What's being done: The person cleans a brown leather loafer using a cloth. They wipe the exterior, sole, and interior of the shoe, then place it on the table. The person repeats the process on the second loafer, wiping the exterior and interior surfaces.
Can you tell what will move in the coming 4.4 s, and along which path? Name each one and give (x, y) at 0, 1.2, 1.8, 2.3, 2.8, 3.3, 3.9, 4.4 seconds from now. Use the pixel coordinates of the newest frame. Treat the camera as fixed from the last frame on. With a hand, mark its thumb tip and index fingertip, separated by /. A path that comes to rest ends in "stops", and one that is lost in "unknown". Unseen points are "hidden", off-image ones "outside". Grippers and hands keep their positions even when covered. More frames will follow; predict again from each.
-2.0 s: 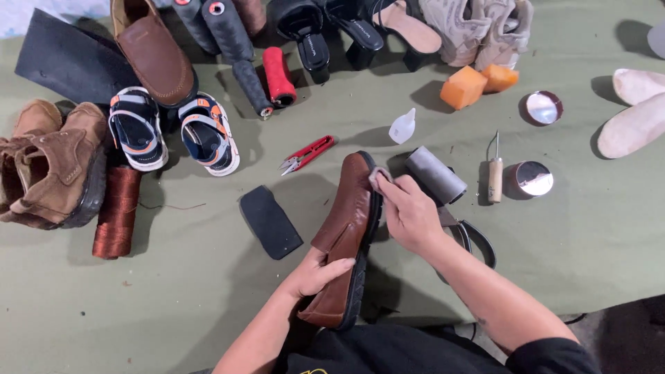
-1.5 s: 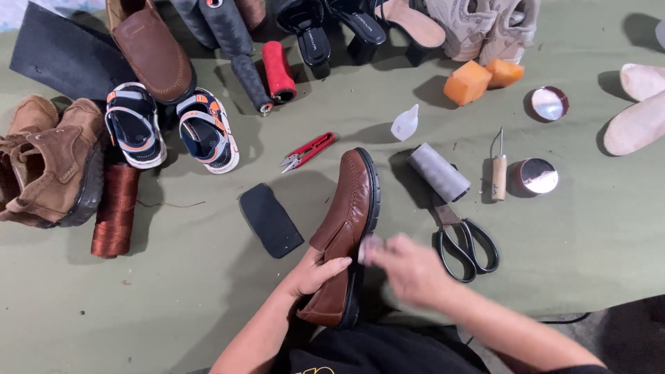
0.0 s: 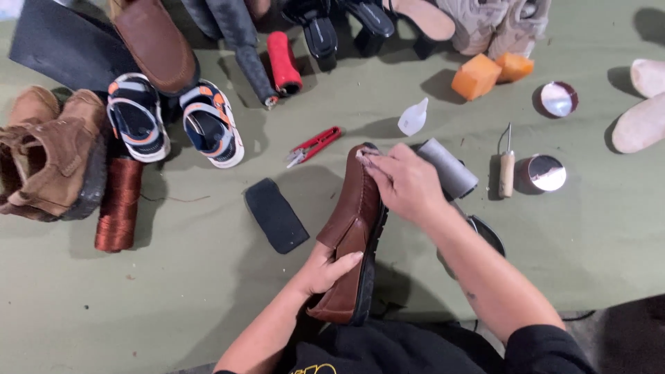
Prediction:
brown leather loafer: (350, 233) (341, 230) (347, 233) (333, 222) (336, 221) stops
small polishing cloth: (365, 156) (367, 180) (382, 237) (363, 196) (360, 199) (459, 208) (542, 212) (541, 215)
left hand: (364, 252)/(361, 213) (339, 251)/(343, 225) (348, 247)/(355, 214) (377, 281)/(355, 234) (378, 280)/(360, 228) (373, 281)/(358, 227) (379, 275)/(363, 226) (379, 274)/(362, 221)
right hand: (368, 169)/(368, 162) (370, 193)/(365, 185) (391, 257)/(377, 239) (367, 209)/(356, 196) (366, 214)/(354, 200) (469, 195)/(480, 183) (546, 172)/(539, 166) (547, 175)/(539, 168)

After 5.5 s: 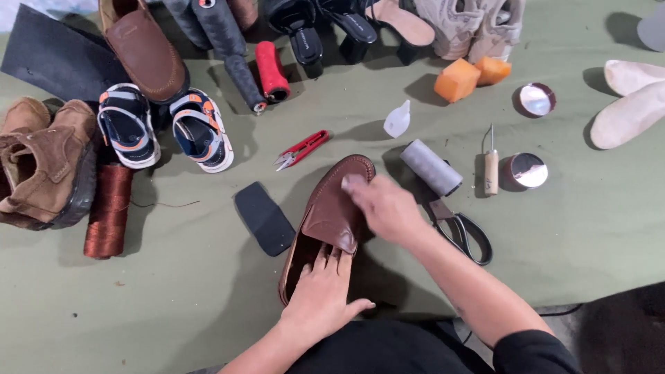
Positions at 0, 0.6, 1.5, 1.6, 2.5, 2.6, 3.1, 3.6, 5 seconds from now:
brown leather loafer: (326, 228) (325, 225) (326, 225) (327, 226) (327, 226) (327, 226) (326, 224) (331, 225) (310, 221)
small polishing cloth: (351, 183) (337, 215) (361, 170) (359, 172) (356, 173) (353, 179) (355, 173) (363, 177) (335, 202)
left hand: (373, 304)/(348, 244) (370, 301)/(348, 258) (372, 301)/(349, 239) (374, 300)/(349, 240) (373, 297)/(348, 246) (375, 297)/(350, 242) (374, 296)/(342, 249) (311, 202)/(331, 212) (311, 228)/(333, 209)
right hand: (358, 197)/(346, 180) (347, 228)/(332, 219) (374, 178)/(363, 173) (366, 181)/(357, 169) (366, 180)/(357, 172) (356, 190)/(351, 181) (358, 188)/(350, 182) (366, 190)/(360, 180) (347, 224)/(335, 200)

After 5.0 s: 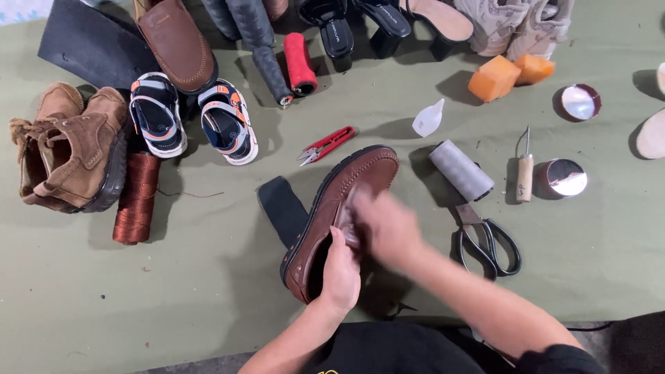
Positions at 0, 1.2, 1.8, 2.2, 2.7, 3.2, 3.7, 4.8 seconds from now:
small polishing cloth: (357, 202) (359, 218) (358, 209) (350, 221) (380, 158) (364, 182) (356, 181) (385, 153)
left hand: (334, 228)/(356, 208) (330, 236)/(365, 220) (322, 230)/(351, 208) (306, 205)/(345, 194) (322, 216)/(347, 202) (333, 219)/(346, 202) (338, 223)/(345, 206) (321, 223)/(345, 202)
right hand: (369, 224)/(357, 199) (364, 241)/(355, 220) (375, 227)/(360, 211) (360, 240)/(343, 223) (382, 175)/(376, 160) (373, 199)/(359, 184) (366, 202)/(350, 186) (388, 170)/(382, 153)

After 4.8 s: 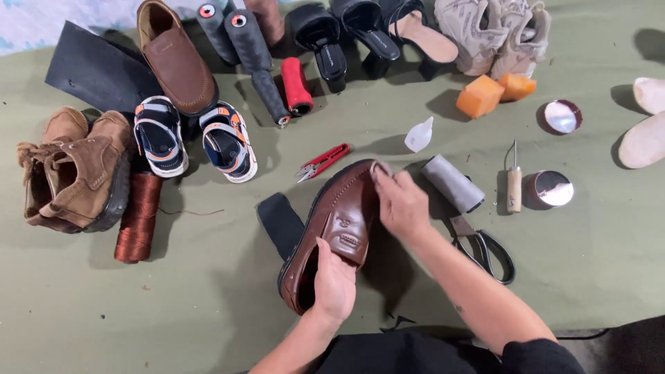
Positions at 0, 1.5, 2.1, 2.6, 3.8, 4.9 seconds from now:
small polishing cloth: (379, 169) (343, 200) (369, 193) (337, 222) (365, 173) (367, 185)
right hand: (383, 185)/(377, 169) (353, 213)/(337, 206) (374, 206)/(367, 195) (359, 231)/(332, 227) (371, 182)/(362, 170) (371, 199)/(362, 186)

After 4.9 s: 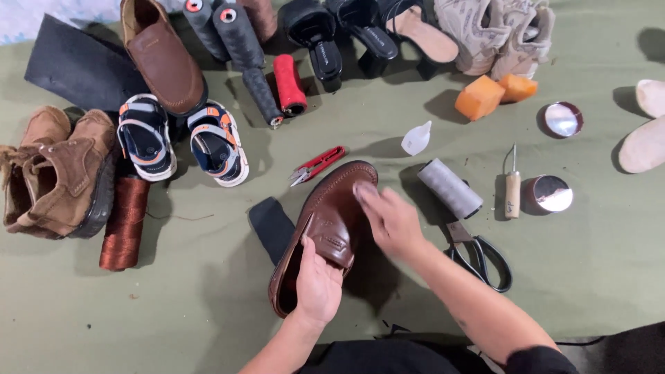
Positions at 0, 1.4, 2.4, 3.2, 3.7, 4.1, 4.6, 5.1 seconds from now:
small polishing cloth: (364, 190) (371, 202) (359, 226) (355, 243) (354, 234) (346, 247) (361, 184) (340, 221)
left hand: (307, 237)/(327, 218) (316, 242)/(330, 223) (312, 234)/(330, 217) (316, 236)/(346, 222) (320, 241)/(342, 226) (322, 242)/(348, 231) (334, 253)/(350, 232) (334, 261)/(346, 237)
right hand: (368, 204)/(358, 190) (380, 219)/(367, 203) (365, 250)/(355, 223) (359, 259)/(349, 248) (363, 255)/(351, 238) (353, 265)/(343, 251) (369, 206)/(354, 181) (351, 247)/(327, 228)

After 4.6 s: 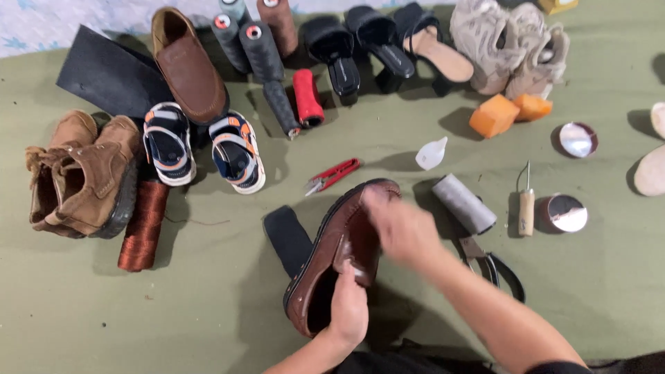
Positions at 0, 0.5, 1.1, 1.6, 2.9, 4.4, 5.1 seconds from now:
brown leather loafer: (339, 255) (338, 255) (338, 258) (341, 256) (342, 258) (373, 246) (370, 244)
small polishing cloth: (374, 195) (352, 231) (510, 269) (558, 206) (558, 206) (383, 244) (374, 248)
left hand: (346, 262)/(361, 243) (345, 271)/(357, 247) (336, 271)/(345, 250) (339, 268)/(352, 244) (344, 275)/(357, 248) (410, 259)/(410, 266) (401, 273)/(398, 286)
right hand: (381, 217)/(367, 192) (363, 257)/(339, 238) (512, 238)/(518, 224) (571, 207)/(560, 202) (569, 209)/(561, 205) (391, 263)/(371, 242) (380, 279)/(363, 257)

